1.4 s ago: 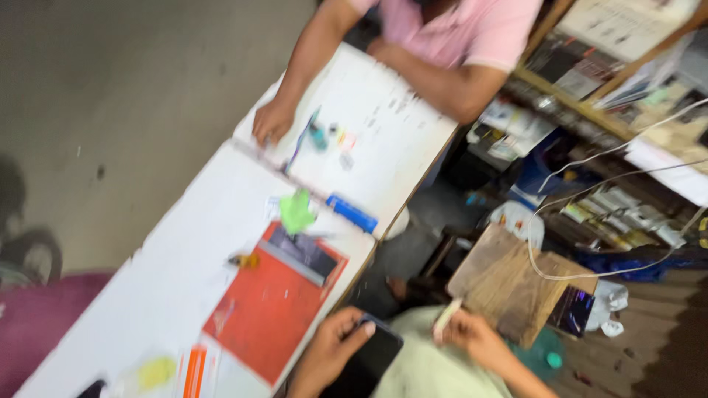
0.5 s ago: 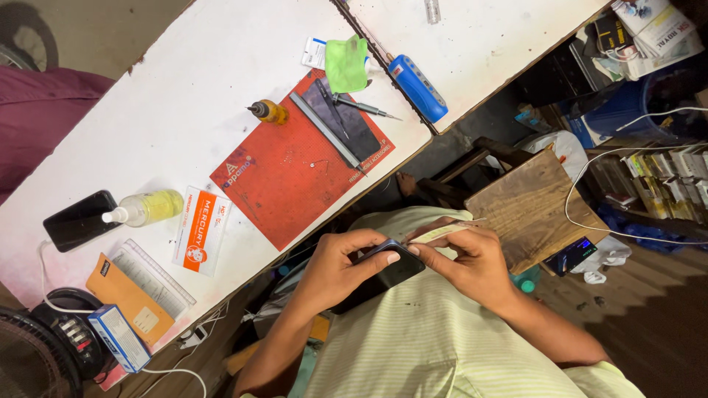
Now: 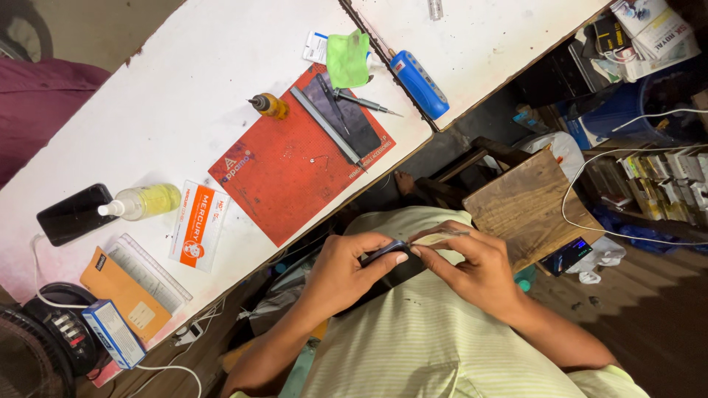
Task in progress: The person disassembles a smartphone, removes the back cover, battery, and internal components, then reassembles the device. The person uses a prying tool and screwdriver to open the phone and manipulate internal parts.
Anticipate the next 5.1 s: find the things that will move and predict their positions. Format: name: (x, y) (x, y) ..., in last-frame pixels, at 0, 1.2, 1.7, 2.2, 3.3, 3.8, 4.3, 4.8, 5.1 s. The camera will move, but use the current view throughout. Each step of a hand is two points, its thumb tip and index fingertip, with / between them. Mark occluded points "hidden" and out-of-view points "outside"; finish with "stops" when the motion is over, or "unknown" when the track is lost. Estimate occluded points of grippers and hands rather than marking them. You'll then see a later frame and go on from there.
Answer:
blue-framed smartphone: (384, 271) (410, 280) (401, 274) (389, 266) (352, 226) (358, 245) (367, 262) (370, 268) (376, 269)
flat metal prying tool: (440, 233) (464, 289) (447, 245) (437, 228) (421, 246) (431, 236) (430, 256) (428, 266) (432, 245)
left hand: (400, 256)/(399, 248) (424, 281)/(415, 272) (420, 273)/(393, 253) (374, 276)/(372, 250) (339, 197)/(338, 200) (339, 220)/(341, 210) (347, 238)/(348, 238) (351, 242)/(353, 245) (363, 241)/(362, 244)
right hand: (419, 252)/(418, 241) (449, 275)/(436, 261) (431, 258)/(431, 253) (427, 244)/(425, 237) (407, 253)/(417, 248) (408, 257)/(424, 260) (405, 267)/(406, 260) (403, 271)/(407, 265) (397, 262)/(398, 254)

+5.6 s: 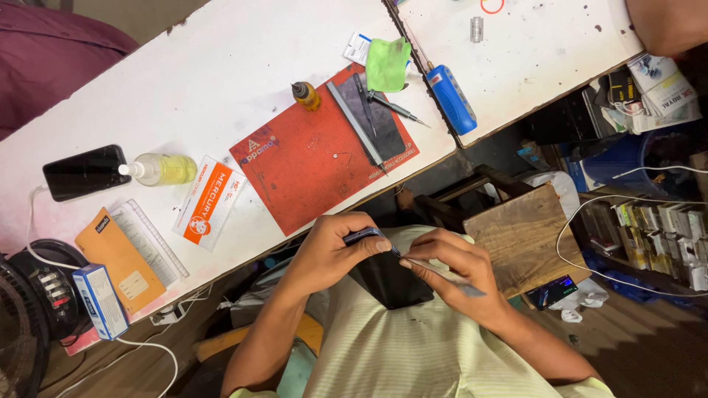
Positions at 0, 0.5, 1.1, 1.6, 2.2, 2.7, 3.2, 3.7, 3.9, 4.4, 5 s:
blue-framed smartphone: (389, 272) (394, 270) (400, 274) (403, 276) (410, 265) (416, 261) (413, 269) (419, 271) (421, 275) (432, 268) (438, 273)
flat metal prying tool: (445, 275) (449, 237) (458, 238) (468, 265) (479, 209) (481, 196) (469, 220) (466, 248) (476, 237) (480, 225) (484, 240)
left hand: (391, 245)/(380, 247) (389, 240)/(384, 243) (396, 246)/(390, 249) (404, 251)/(398, 252) (426, 236)/(419, 233) (435, 232)/(429, 225) (438, 248)/(429, 235) (450, 255)/(432, 241) (453, 262)/(440, 248) (445, 254)/(439, 241) (451, 257)/(446, 251)
right hand: (408, 264)/(413, 256) (408, 250)/(411, 244) (414, 252)/(416, 243) (423, 255)/(427, 245) (445, 227)/(441, 219) (453, 220)/(448, 206) (454, 234)/(451, 225) (486, 245)/(452, 234) (475, 250)/(456, 240) (453, 246)/(451, 237) (457, 250)/(455, 238)

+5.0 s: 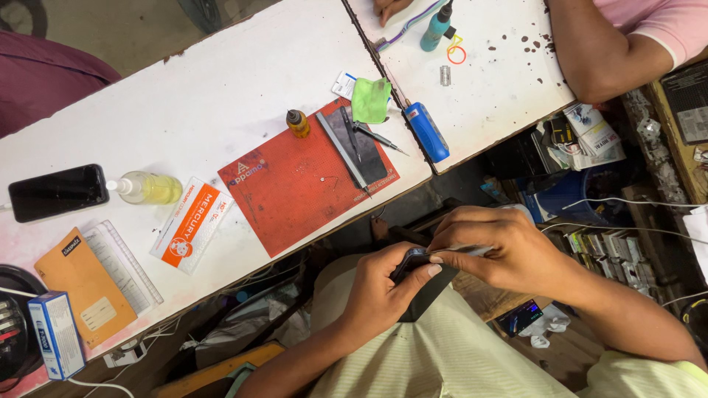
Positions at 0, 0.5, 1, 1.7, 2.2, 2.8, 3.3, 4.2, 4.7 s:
blue-framed smartphone: (424, 284) (428, 289) (435, 292) (428, 288) (435, 295) (439, 291) (411, 324) (367, 271) (383, 237)
flat metal prying tool: (464, 251) (474, 257) (480, 276) (508, 278) (512, 295) (518, 288) (472, 301) (466, 254) (444, 244)
left hand: (435, 269)/(429, 265) (443, 274)/(436, 267) (453, 278)/(432, 280) (436, 285)/(425, 285) (447, 295)/(439, 300) (449, 292)/(445, 295) (419, 332)/(415, 327) (350, 257)/(356, 243) (367, 253)/(340, 199)
right hand: (440, 261)/(438, 250) (448, 269)/(442, 256) (468, 295)/(453, 260) (454, 279)/(455, 267) (471, 296)/(463, 273) (468, 286)/(466, 274) (436, 317)/(434, 308) (432, 279)/(432, 274) (422, 262)/(424, 260)

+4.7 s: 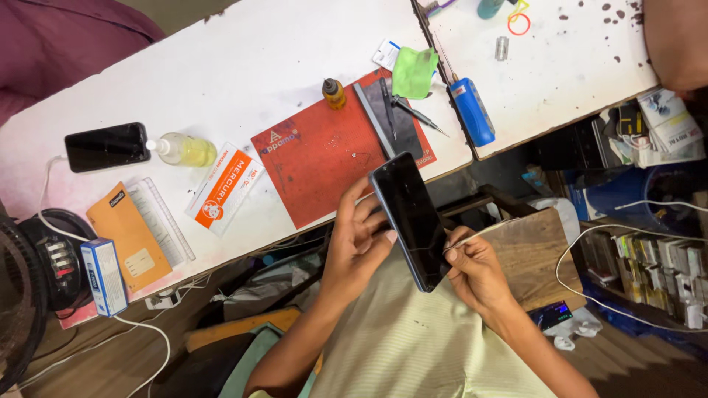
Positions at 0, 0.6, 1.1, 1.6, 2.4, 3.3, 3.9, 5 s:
blue-framed smartphone: (412, 221) (422, 221) (425, 225) (421, 224) (405, 223) (349, 214) (335, 213) (333, 216)
flat metal prying tool: (476, 234) (502, 244) (504, 251) (500, 248) (482, 239) (415, 184) (369, 141) (369, 141)
left hand: (392, 236)/(370, 177) (400, 230)/(379, 166) (394, 218)/(386, 173) (380, 204)/(379, 176) (350, 191)/(366, 178) (341, 213)/(314, 177) (318, 212)/(325, 181) (320, 218)/(303, 175)
right hand: (450, 250)/(452, 249) (459, 260)/(462, 254) (462, 265)/(465, 258) (459, 261)/(462, 256) (445, 251)/(447, 246) (398, 203)/(396, 196) (391, 165)/(393, 144) (366, 261)/(363, 244)

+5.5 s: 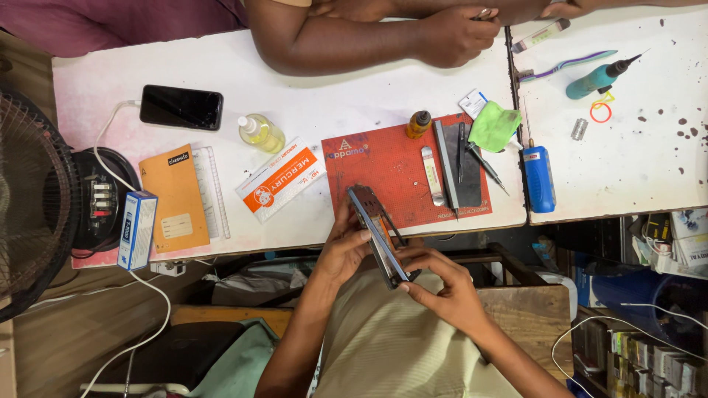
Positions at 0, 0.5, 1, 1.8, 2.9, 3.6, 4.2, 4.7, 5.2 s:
blue-framed smartphone: (379, 235) (381, 229) (380, 226) (387, 238) (396, 250) (395, 256) (394, 259) (402, 272) (405, 276)
black tweezers: (461, 151) (461, 151) (461, 151) (461, 151) (461, 151) (461, 151) (472, 171) (464, 271) (483, 271)
left hand: (367, 234)/(355, 188) (357, 219)/(369, 195) (390, 232)/(353, 187) (395, 250)/(364, 189) (417, 273)/(376, 193) (405, 273)/(379, 200) (393, 277)/(377, 203) (390, 297)/(397, 214) (395, 304)/(399, 215)
right hand: (403, 289)/(405, 273) (391, 290)/(395, 273) (408, 259)/(413, 222) (420, 253)/(417, 232) (410, 245)/(415, 219) (455, 191)/(457, 178) (466, 183)/(474, 159) (443, 271)/(445, 261) (462, 271)/(463, 262)

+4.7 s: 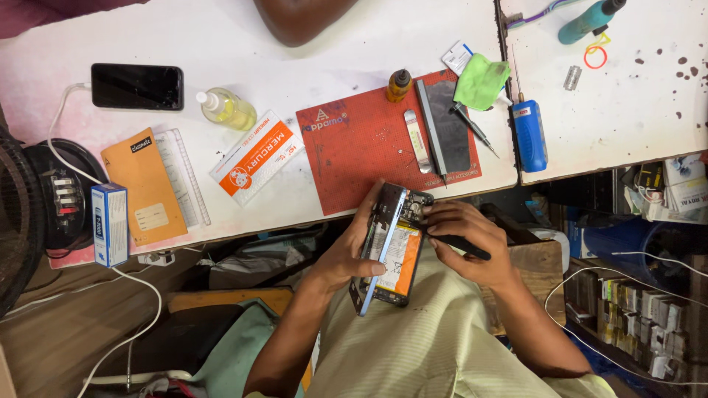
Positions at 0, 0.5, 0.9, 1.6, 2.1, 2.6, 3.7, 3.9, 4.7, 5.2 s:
blue-framed smartphone: (392, 245) (395, 250) (395, 250) (396, 250) (394, 249) (395, 249) (393, 247) (381, 231) (385, 198) (369, 178)
black tweezers: (454, 240) (473, 239) (473, 240) (472, 235) (471, 233) (452, 240) (475, 220) (438, 214) (426, 184) (405, 162)
left hand: (380, 273)/(384, 185) (384, 280)/(385, 187) (384, 279)/(386, 188) (382, 276)/(385, 190) (383, 273)/(384, 187) (387, 276)/(386, 187) (378, 269)/(380, 186) (373, 250)/(362, 175) (354, 207)/(359, 157) (385, 191)/(344, 142)
right hand: (434, 240)/(434, 231) (453, 239)/(454, 230) (450, 241)/(452, 232) (449, 236)/(452, 226) (447, 235)/(453, 225) (430, 237)/(434, 228) (460, 221)/(465, 211) (439, 211)/(438, 202) (402, 203)/(415, 185) (385, 188)/(395, 166)

